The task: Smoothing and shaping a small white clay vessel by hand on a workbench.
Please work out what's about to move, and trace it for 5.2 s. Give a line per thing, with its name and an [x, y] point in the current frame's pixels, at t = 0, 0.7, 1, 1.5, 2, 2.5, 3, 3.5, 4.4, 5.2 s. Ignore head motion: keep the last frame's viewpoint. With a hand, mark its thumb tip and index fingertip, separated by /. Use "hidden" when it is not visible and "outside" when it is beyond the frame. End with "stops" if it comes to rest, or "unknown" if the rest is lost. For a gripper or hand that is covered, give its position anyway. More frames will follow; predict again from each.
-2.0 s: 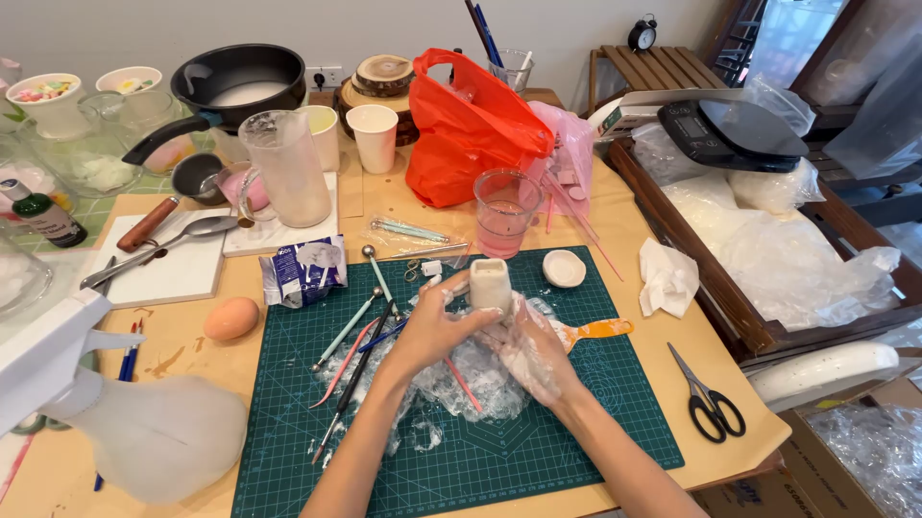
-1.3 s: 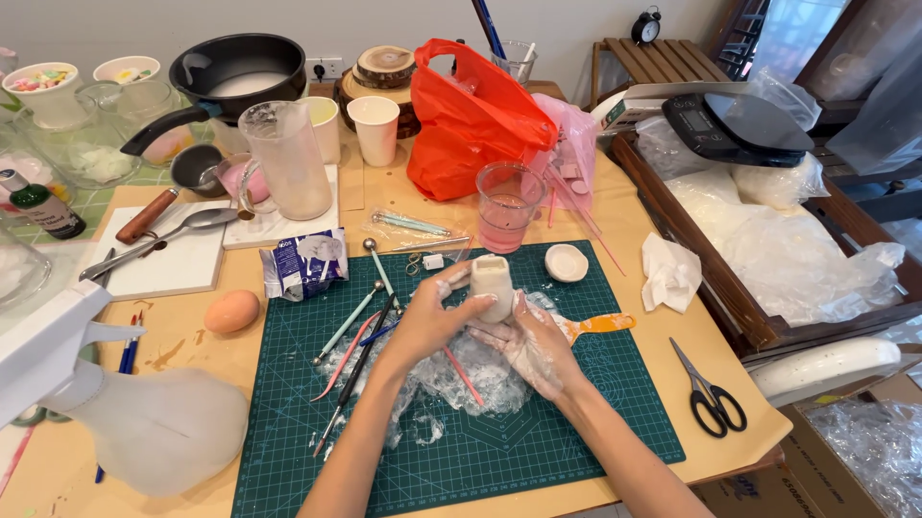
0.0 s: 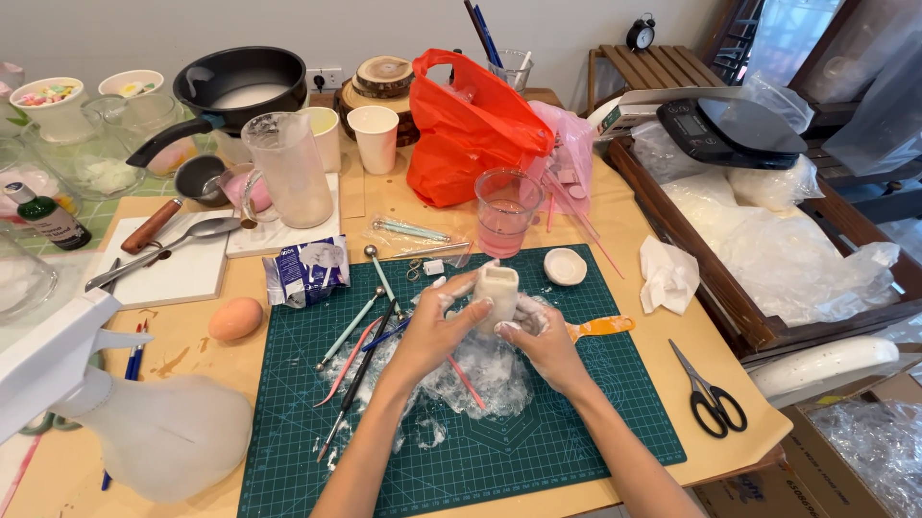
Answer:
left hand: [494, 308]/[494, 271] [493, 330]/[499, 276] [493, 324]/[499, 273] [514, 341]/[512, 281] [509, 321]/[496, 272] [513, 332]/[496, 278] [487, 314]/[491, 267] [483, 306]/[486, 270] [497, 323]/[488, 281] [502, 317]/[493, 275]
right hand: [497, 329]/[491, 298] [501, 322]/[493, 293] [514, 310]/[485, 297] [533, 288]/[484, 289] [532, 288]/[505, 283] [520, 292]/[497, 276] [534, 288]/[480, 291] [505, 308]/[486, 284] [526, 298]/[503, 281] [523, 308]/[505, 277]

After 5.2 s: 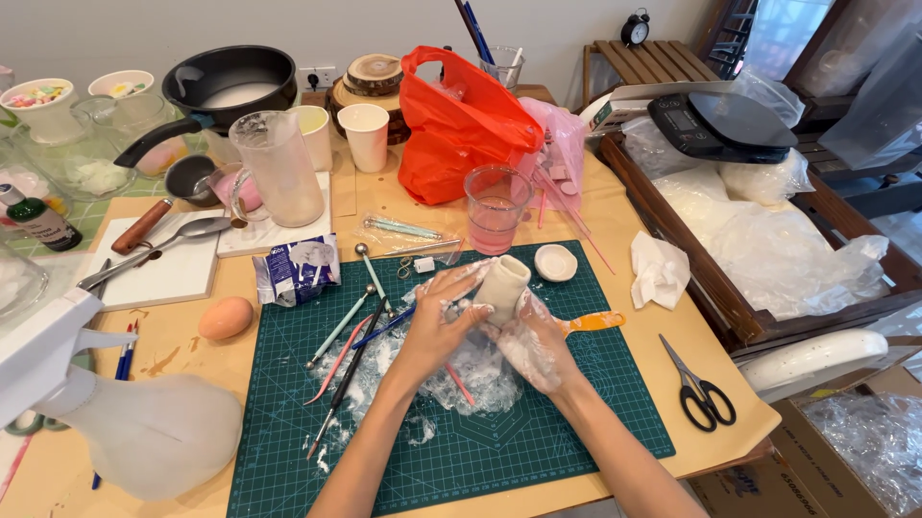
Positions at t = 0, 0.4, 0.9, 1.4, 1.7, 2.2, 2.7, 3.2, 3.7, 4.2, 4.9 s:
small white clay vessel: [501, 289] [503, 285] [490, 297] [486, 296] [497, 309] [512, 302] [553, 266] [548, 267] [547, 270] [548, 267] [536, 273]
left hand: [494, 314]/[485, 272] [512, 336]/[483, 262] [491, 328]/[483, 279] [486, 306]/[473, 271] [485, 305]/[487, 281] [496, 270]/[498, 254] [508, 253]/[510, 194] [513, 266]/[507, 225] [537, 306]/[542, 268] [532, 321]/[539, 271] [531, 323]/[534, 294]
right hand: [515, 305]/[497, 274] [524, 292]/[497, 270] [530, 284]/[478, 279] [509, 307]/[484, 286] [514, 320]/[483, 295] [533, 312]/[500, 287] [577, 272]/[543, 261] [566, 274]/[539, 263] [558, 281]/[538, 260] [556, 279]/[538, 266] [545, 288]/[532, 265]

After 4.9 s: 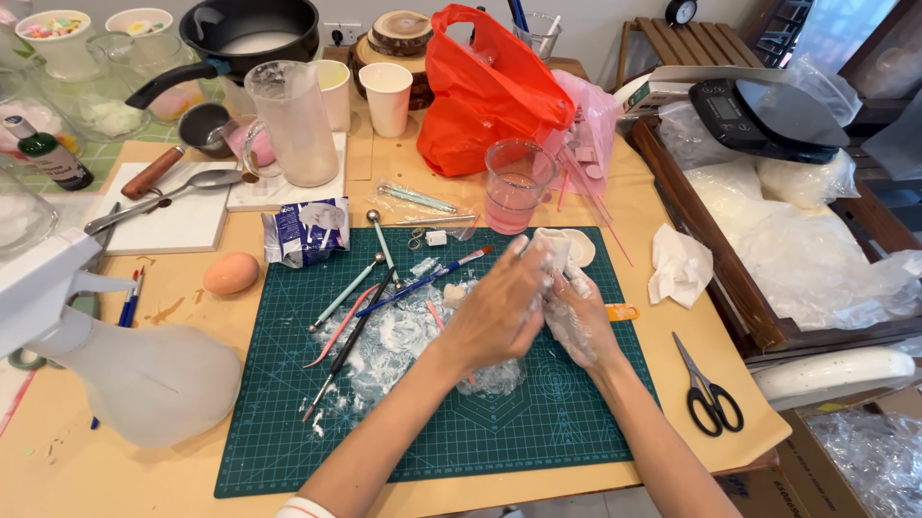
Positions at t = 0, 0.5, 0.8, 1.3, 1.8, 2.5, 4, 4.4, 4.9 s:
small white clay vessel: [549, 259] [550, 262] [552, 260] [550, 266] [545, 271] [542, 277] [535, 280] [531, 279] [527, 285]
left hand: [539, 309]/[545, 280] [535, 316]/[542, 295] [532, 318]/[542, 299] [520, 300]/[527, 255] [515, 294]/[524, 252] [510, 295]/[519, 267] [517, 301]/[531, 264] [509, 283]/[514, 250] [493, 290]/[517, 256]
right hand: [557, 275]/[545, 251] [559, 275]/[543, 255] [562, 276]/[547, 257] [546, 284]/[552, 250] [537, 295]/[553, 251] [533, 300]/[549, 253] [529, 301]/[542, 258] [525, 305]/[538, 258] [528, 306]/[526, 263]

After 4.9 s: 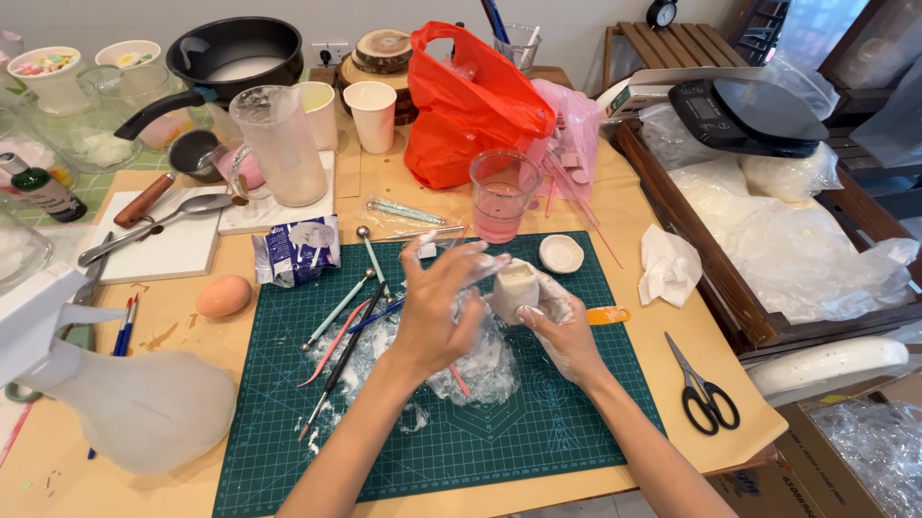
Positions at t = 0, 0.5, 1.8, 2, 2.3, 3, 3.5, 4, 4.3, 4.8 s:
small white clay vessel: [514, 291] [540, 276] [537, 277] [535, 278] [535, 277] [538, 275] [540, 275] [540, 272] [542, 272] [548, 272]
left hand: [477, 297]/[499, 262] [513, 221]/[523, 171] [524, 264]/[537, 227] [512, 263]/[530, 201] [510, 266]/[526, 231] [516, 285]/[536, 236] [516, 287]/[535, 243] [509, 291]/[523, 247] [538, 317]/[557, 274] [528, 321]/[546, 279]
right hand: [516, 311]/[513, 269] [531, 295]/[542, 256] [531, 296]/[542, 257] [530, 296]/[541, 258] [531, 297]/[540, 259] [532, 296]/[541, 258] [531, 296]/[540, 257] [533, 293]/[543, 257] stops

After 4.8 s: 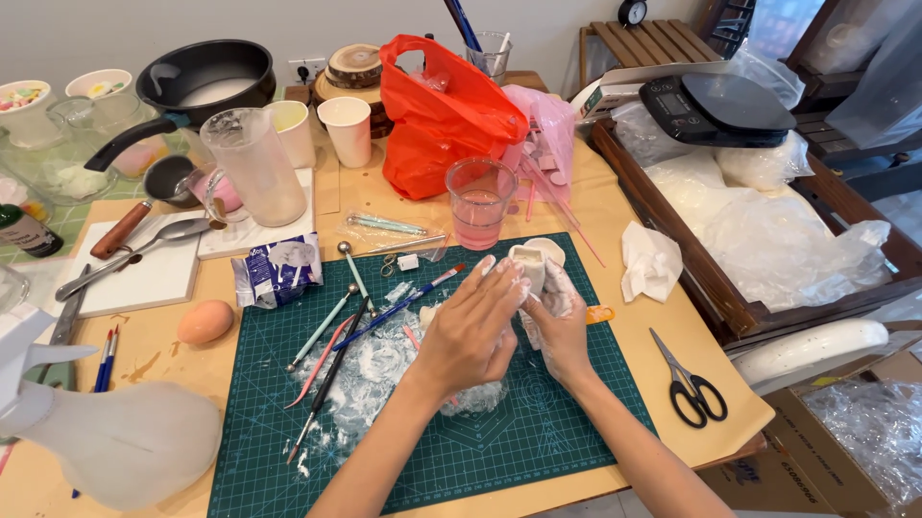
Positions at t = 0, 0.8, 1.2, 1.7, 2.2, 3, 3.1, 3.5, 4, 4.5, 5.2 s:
small white clay vessel: [526, 275] [522, 276] [516, 280] [524, 281] [528, 275] [537, 268] [540, 268] [544, 264] [540, 265] [540, 264] [519, 269]
left hand: [508, 325]/[521, 283] [524, 335]/[542, 298] [548, 334]/[562, 293] [556, 353]/[577, 308] [560, 330]/[575, 285] [587, 357]/[605, 300] [587, 349]/[606, 297] [525, 317]/[513, 264] [517, 315]/[505, 272] [544, 334]/[531, 280] [515, 301]/[480, 255]
right hand: [520, 294]/[527, 260] [526, 297]/[528, 264] [525, 309]/[536, 282] [521, 311]/[544, 272] [532, 304]/[550, 272] [525, 310]/[539, 282] [530, 321]/[525, 290] [562, 274]/[535, 256] [562, 268]/[519, 255] [560, 268]/[527, 259] [541, 286]/[519, 262]

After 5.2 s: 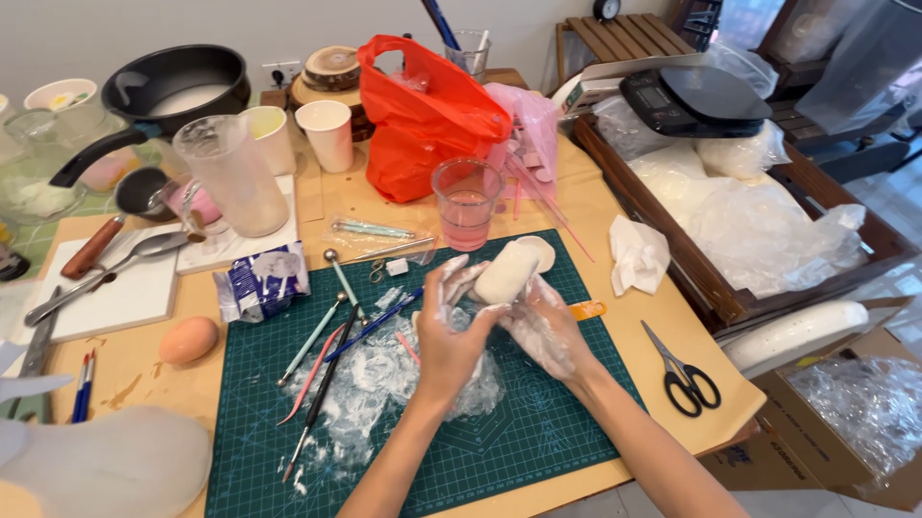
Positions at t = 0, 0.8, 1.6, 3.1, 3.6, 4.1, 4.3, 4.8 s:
left hand: [503, 306]/[466, 261] [471, 277]/[462, 230] [482, 220]/[470, 219] [501, 350]/[507, 316] [497, 349]/[501, 310] [495, 348]/[496, 321] [493, 342]/[494, 312] [493, 347]/[490, 294]
right hand: [529, 289]/[506, 266] [544, 268]/[507, 262] [544, 270]/[512, 268] [523, 285]/[508, 268] [515, 294]/[505, 272] [514, 297]/[505, 271] [509, 300]/[499, 273] [540, 287]/[505, 263]

